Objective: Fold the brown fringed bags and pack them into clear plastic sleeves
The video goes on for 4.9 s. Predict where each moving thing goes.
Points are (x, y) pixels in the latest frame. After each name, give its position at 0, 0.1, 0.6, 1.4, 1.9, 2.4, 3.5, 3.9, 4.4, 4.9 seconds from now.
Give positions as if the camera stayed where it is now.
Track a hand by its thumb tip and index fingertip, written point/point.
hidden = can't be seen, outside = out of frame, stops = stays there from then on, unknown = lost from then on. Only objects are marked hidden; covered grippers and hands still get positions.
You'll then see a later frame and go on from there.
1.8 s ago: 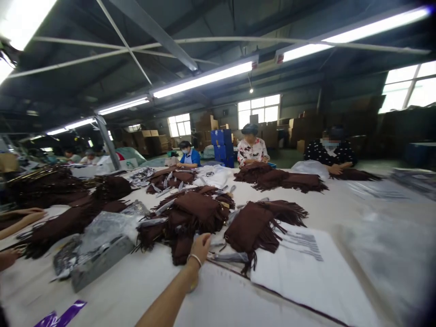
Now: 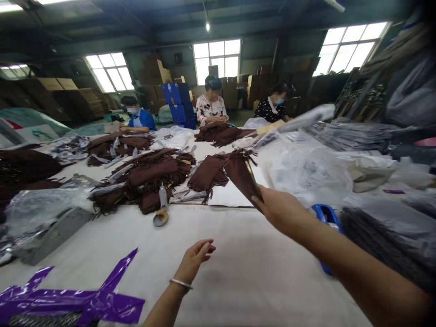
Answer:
brown fringed bag: (244, 178) (249, 210) (223, 248) (225, 252) (225, 252) (225, 252) (243, 275) (244, 280) (242, 272) (240, 271)
left hand: (210, 245)/(213, 243) (216, 259)/(219, 258) (231, 271)/(233, 254) (216, 256)/(221, 244) (223, 291)/(227, 268) (221, 293)/(228, 275) (173, 322)/(170, 325) (213, 310)/(219, 316) (188, 288)/(190, 294) (173, 259)/(176, 258)
right hand: (256, 199)/(251, 191) (247, 223)/(237, 206) (235, 245)/(233, 224) unknown

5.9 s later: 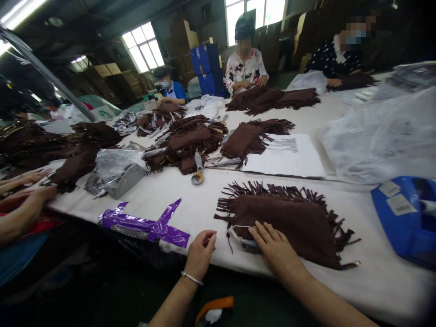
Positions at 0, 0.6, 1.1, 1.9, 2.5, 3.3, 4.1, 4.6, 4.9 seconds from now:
brown fringed bag: (283, 228) (278, 227) (273, 225) (276, 223) (299, 217) (327, 222) (330, 229) (298, 223) (296, 220)
left hand: (216, 235)/(217, 234) (208, 233)/(209, 235) (236, 215)/(249, 215) (226, 206)/(237, 202) (271, 232)/(267, 213) (322, 267)/(332, 246) (312, 266)/(329, 261) (311, 270)/(315, 269) (316, 267)/(316, 264)
right hand: (268, 245)/(251, 230) (270, 243)/(253, 228) (283, 245)/(259, 224) (284, 250)/(259, 230) (292, 261)/(280, 240) (393, 274)/(363, 260) (378, 239)/(325, 223) (301, 230)/(305, 210) (295, 234)/(294, 214)

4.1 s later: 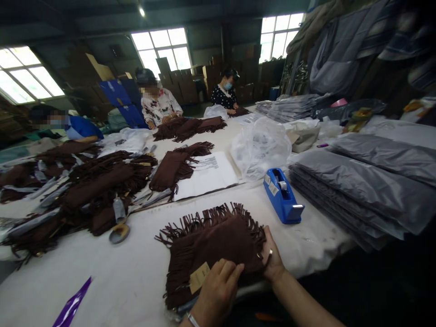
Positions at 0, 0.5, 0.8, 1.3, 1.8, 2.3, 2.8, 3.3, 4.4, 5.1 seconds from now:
brown fringed bag: (213, 252) (203, 257) (202, 258) (210, 259) (206, 247) (201, 240) (202, 250) (204, 262) (204, 255) (209, 264)
left hand: (235, 280)/(244, 266) (239, 282)/(242, 278) (233, 282)/(235, 278) (161, 239)/(170, 246) (190, 227)/(196, 228) (194, 242)/(204, 221) (189, 257)/(198, 247) (161, 243)/(167, 241) (163, 258)/(170, 246) (180, 263)/(186, 253)
right hand: (264, 226)/(239, 230) (224, 246)/(224, 224) (221, 253)/(216, 233) (247, 218)/(241, 223) (223, 207)/(217, 217) (214, 227)/(203, 224) (224, 214)/(215, 215) (185, 227)/(184, 228) (180, 271)/(171, 264) (172, 241)/(167, 237)

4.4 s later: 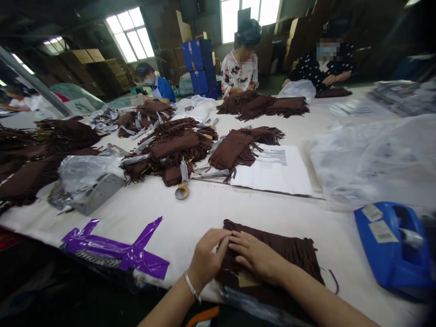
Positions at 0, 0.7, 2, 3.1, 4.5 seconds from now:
left hand: (227, 242)/(234, 235) (235, 250)/(242, 245) (234, 243)/(249, 240) (330, 305)/(331, 301) (308, 258)/(316, 263)
right hand: (237, 261)/(227, 247) (236, 230)/(228, 221) (299, 279)/(287, 263) (348, 306)/(342, 300) (323, 305)/(306, 279)

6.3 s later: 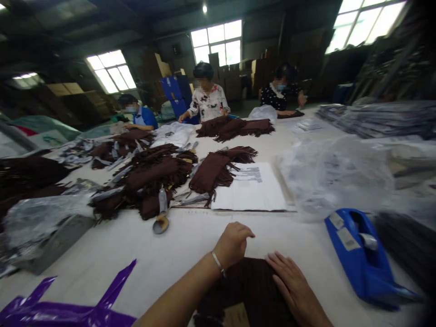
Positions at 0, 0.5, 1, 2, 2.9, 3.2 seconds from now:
brown fringed bag: (244, 295) (245, 275) stops
clear plastic sleeve: (249, 187) (249, 187) (249, 187) (253, 190) (250, 189) (263, 208)
left hand: (248, 242)/(260, 241) (150, 233)/(153, 232) (199, 216)/(200, 210) (239, 201)/(237, 204) (257, 204)/(253, 202) (218, 204)/(218, 197)

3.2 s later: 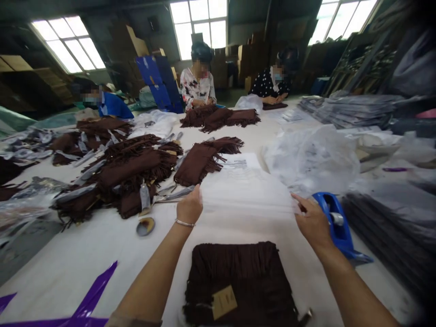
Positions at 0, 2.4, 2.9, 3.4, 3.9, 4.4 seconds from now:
brown fringed bag: (238, 283) outside (259, 281) (248, 257) (250, 275) (245, 252)
clear plastic sleeve: (247, 198) (234, 310) (259, 271) (253, 288) (258, 315) (251, 282)
left hand: (202, 198)/(202, 190) outside (159, 231)/(176, 250) (185, 322)/outside (203, 319)/(214, 301) outside/(214, 311)

